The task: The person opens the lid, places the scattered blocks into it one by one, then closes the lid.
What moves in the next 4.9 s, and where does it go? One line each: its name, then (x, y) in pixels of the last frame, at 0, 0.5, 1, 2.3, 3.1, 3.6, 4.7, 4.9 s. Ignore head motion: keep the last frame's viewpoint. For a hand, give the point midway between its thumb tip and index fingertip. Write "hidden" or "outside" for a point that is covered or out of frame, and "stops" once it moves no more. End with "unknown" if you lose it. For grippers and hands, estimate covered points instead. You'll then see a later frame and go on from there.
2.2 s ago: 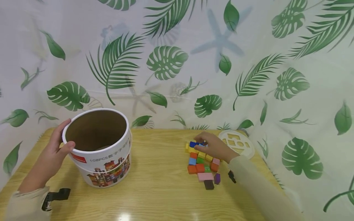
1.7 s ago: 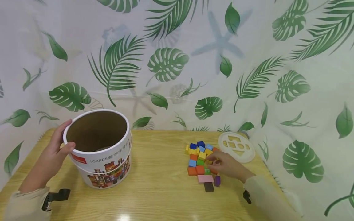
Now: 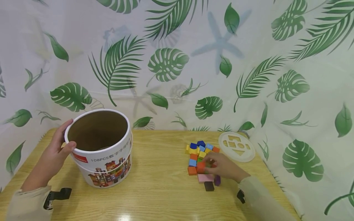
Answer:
orange cube block: (201, 167) (197, 151) (181, 132) (113, 126) (91, 131) (98, 137) hidden hidden
right hand: (206, 162) (202, 148) (189, 132) (129, 127) (109, 130) (108, 134) (142, 131) (161, 128)

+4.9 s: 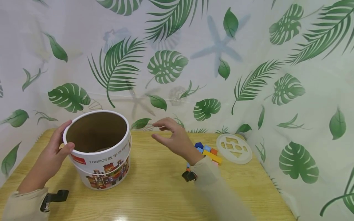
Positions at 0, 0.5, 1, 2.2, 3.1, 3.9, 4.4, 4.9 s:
pink cube block: (215, 165) (215, 165) (215, 165) (214, 164) (214, 164) (214, 165) (216, 163) (207, 141)
right hand: (160, 129) (198, 136) (214, 151) (219, 162) (218, 163) (215, 160) (220, 159) (211, 141)

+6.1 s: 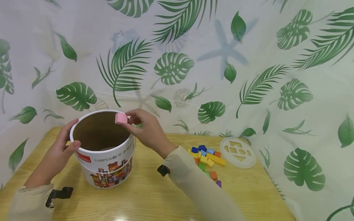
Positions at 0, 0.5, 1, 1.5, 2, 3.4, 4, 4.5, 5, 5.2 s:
pink cube block: (121, 118) (105, 128) hidden hidden hidden hidden hidden hidden hidden hidden
right hand: (134, 120) (120, 129) (121, 125) (122, 127) (121, 126) (211, 144) (215, 161) (216, 161) (217, 158) (216, 155)

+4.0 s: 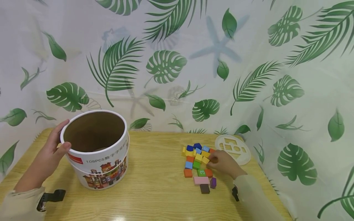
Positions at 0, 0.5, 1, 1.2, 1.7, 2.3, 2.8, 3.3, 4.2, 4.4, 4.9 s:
yellow cube block: (205, 160) (206, 160) (207, 156) (206, 154) (191, 142) (168, 128) (130, 117) (87, 129) hidden hidden hidden
right hand: (211, 158) (211, 159) (212, 156) (211, 153) (198, 142) (177, 129) (143, 120) (108, 130) (103, 137) (104, 137) (124, 133)

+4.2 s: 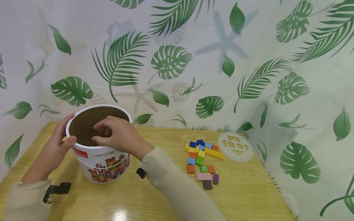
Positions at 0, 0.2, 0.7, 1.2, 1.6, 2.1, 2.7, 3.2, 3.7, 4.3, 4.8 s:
long yellow block: (214, 153) (214, 153) (214, 153) (214, 153) (214, 153) (214, 153) (215, 153) (215, 153) (217, 150) (206, 139) (189, 134)
right hand: (108, 133) (109, 133) (129, 129) (170, 126) (194, 131) (216, 141) (222, 151) (222, 153) (224, 149) (213, 138) (196, 130)

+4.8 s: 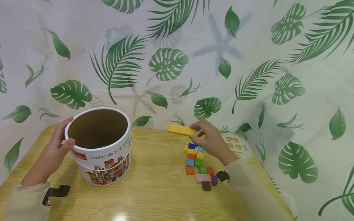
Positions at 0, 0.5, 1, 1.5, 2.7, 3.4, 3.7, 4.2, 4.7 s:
long yellow block: (181, 130) (150, 124) (113, 126) (98, 126) hidden hidden hidden hidden hidden
right hand: (194, 131) (167, 125) (137, 126) (124, 125) (162, 123) (203, 142) (212, 157) (214, 163) (213, 163)

